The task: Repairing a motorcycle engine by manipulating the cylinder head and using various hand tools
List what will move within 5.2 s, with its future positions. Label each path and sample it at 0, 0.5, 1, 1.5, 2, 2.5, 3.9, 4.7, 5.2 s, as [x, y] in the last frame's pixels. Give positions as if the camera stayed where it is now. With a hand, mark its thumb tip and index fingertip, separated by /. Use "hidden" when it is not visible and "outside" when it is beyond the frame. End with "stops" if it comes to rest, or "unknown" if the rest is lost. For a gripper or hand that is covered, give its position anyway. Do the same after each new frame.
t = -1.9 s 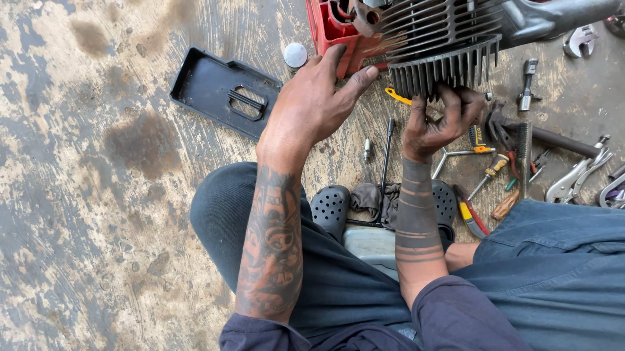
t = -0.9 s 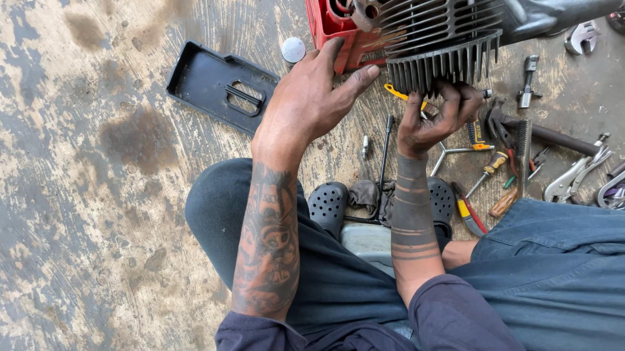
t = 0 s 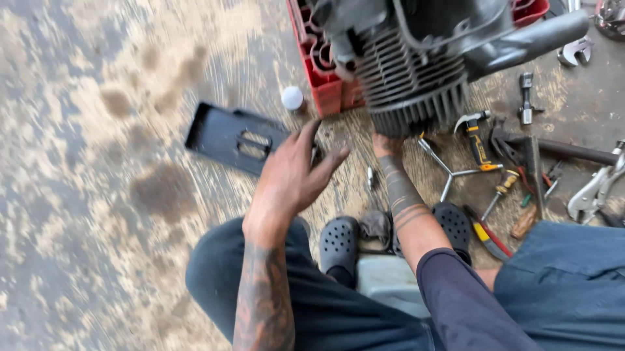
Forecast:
left hand: [348, 149]/[318, 116] [343, 162]/[313, 135] [351, 177]/[320, 150] [384, 193]/[350, 155] [327, 204]/[296, 172] [313, 200]/[286, 172] [283, 238]/[255, 204] [323, 245]/[292, 206] [340, 229]/[308, 192]
right hand: [374, 126]/[385, 125] [376, 120]/[381, 116] [405, 133]/[407, 131] [430, 124]/[431, 117] [425, 133]/[428, 129] [406, 120]/[396, 115] [460, 125]/[465, 127] [503, 132]/[515, 129] [508, 128]/[516, 126]

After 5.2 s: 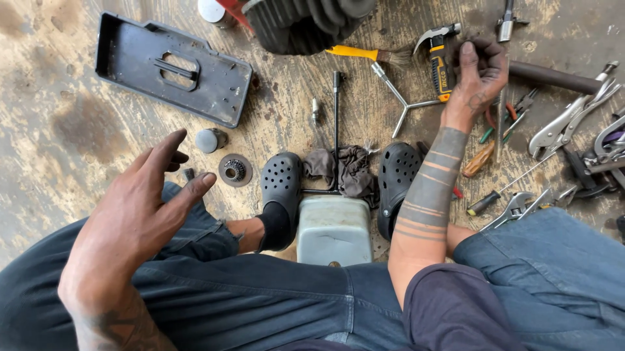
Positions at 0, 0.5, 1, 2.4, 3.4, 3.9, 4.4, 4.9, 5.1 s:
left hand: [211, 177]/[184, 130] [229, 156]/[204, 114] [222, 145]/[197, 111] [185, 173]/[164, 130] [177, 174]/[154, 129] [193, 181]/[167, 127] [180, 177]/[162, 131] [163, 193]/[146, 148] [161, 198]/[143, 150]
right hand: [467, 44]/[477, 41] [398, 37]/[401, 32] [349, 29]/[351, 21] [354, 21]/[368, 5] [358, 16]/[371, 5] [366, 36]/[372, 30] [340, 15]/[354, 9] [349, 3]/[366, 3] [352, 0]/[369, 0]

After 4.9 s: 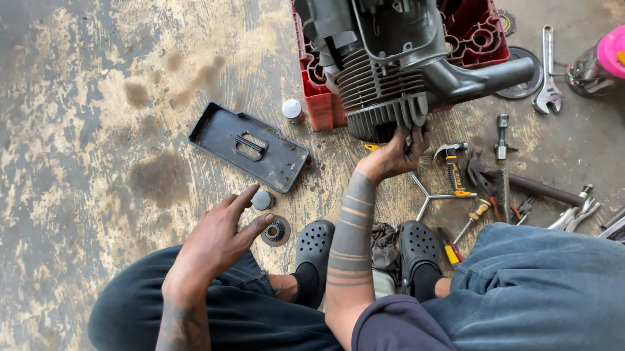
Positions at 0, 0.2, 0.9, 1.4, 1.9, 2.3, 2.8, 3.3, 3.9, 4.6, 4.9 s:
small metal nut: hidden hidden hidden hidden hidden hidden hidden [433, 136] [419, 136] hidden hidden
left hand: [272, 215]/[257, 186] [271, 218]/[256, 187] [289, 217]/[272, 184] [306, 219]/[291, 178] [323, 220]/[307, 177] [330, 217]/[315, 178] [331, 223]/[317, 180] [328, 197]/[315, 156] [308, 191]/[294, 156] [311, 193]/[298, 159] [308, 195]/[297, 161]
right hand: [406, 119]/[416, 121] [409, 118]/[419, 120] [411, 115]/[413, 115] [394, 130]/[415, 117] [403, 156]/[422, 140] [385, 169]/[386, 162] [381, 175]/[383, 171] [429, 142]/[438, 137] [410, 132]/[420, 133] [405, 123]/[410, 126] [407, 120]/[409, 122]

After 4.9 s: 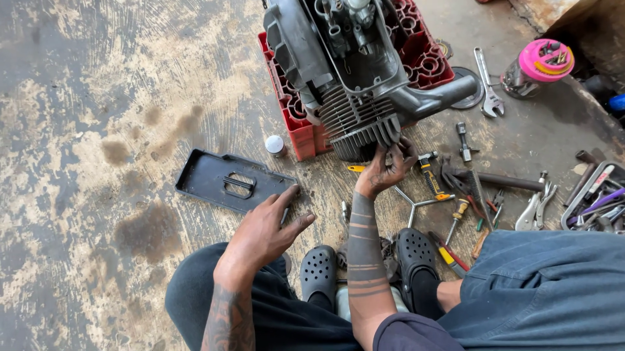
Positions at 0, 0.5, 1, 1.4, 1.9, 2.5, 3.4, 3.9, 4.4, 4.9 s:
left hand: [316, 214]/[297, 186] [320, 210]/[300, 185] [318, 212]/[299, 186] [314, 214]/[296, 187] [307, 213]/[292, 185] [304, 222]/[291, 188] [305, 232]/[289, 198] [297, 248]/[279, 212] [312, 252]/[292, 210] [319, 251]/[298, 211]
right hand: [386, 136]/[388, 137] [385, 135]/[387, 138] [386, 137]/[388, 142] [386, 136]/[389, 144] [386, 137]/[393, 138] [392, 136]/[395, 139] [393, 139]/[399, 138] [393, 140]/[396, 140] [387, 183]/[388, 176] [356, 222]/[362, 210]

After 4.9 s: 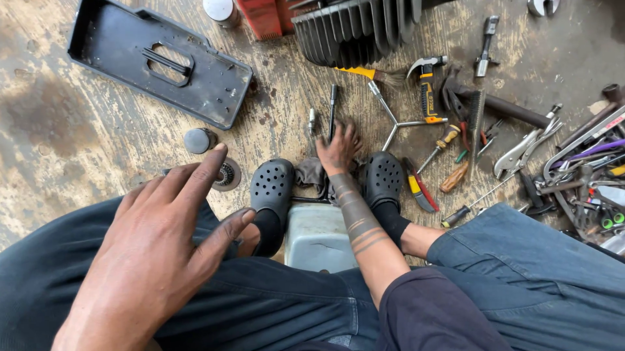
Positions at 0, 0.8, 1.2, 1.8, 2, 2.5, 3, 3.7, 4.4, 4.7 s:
black T-handle socket wrench: [329, 142] [308, 145] stops
left hand: [247, 220]/[221, 149] [233, 227]/[204, 161] [237, 213]/[208, 152] [267, 225]/[247, 155] [262, 193]/[241, 129] [238, 177]/[214, 125] [228, 174]/[203, 125] [219, 174]/[210, 116] [216, 172]/[204, 112] [219, 171]/[210, 114]
right hand: [324, 136]/[334, 122] [383, 73]/[391, 66] [379, 78]/[399, 59] [371, 84]/[377, 78] [353, 77]/[359, 69] [330, 56]/[331, 55] [330, 50]/[328, 60] [328, 44]/[327, 55] [332, 51]/[328, 57] [345, 62]/[336, 63]

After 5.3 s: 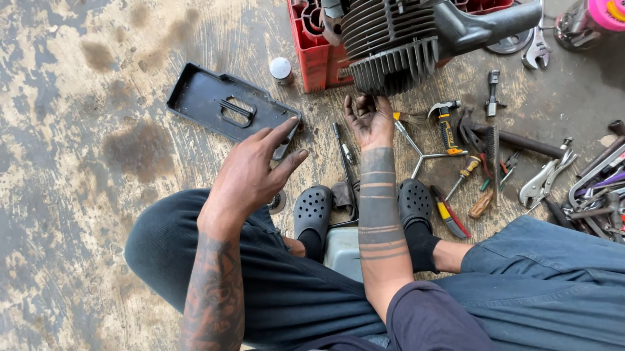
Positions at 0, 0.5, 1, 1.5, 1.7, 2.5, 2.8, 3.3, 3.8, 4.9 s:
left hand: [308, 148]/[296, 118] [308, 151]/[296, 121] [318, 153]/[301, 125] [333, 146]/[327, 118] [340, 145]/[337, 130] [364, 130]/[360, 120] [372, 105]/[358, 62] [367, 111]/[356, 51] [357, 117]/[345, 56] [339, 133]/[330, 90]
right hand: [373, 92]/[372, 94] [373, 113]/[374, 100] [348, 128]/[351, 126] [357, 124]/[359, 116] [349, 126]/[350, 119] [370, 125]/[369, 122] [378, 103]/[379, 101] [369, 95]/[368, 101] [372, 95]/[373, 103] [368, 96]/[373, 93]

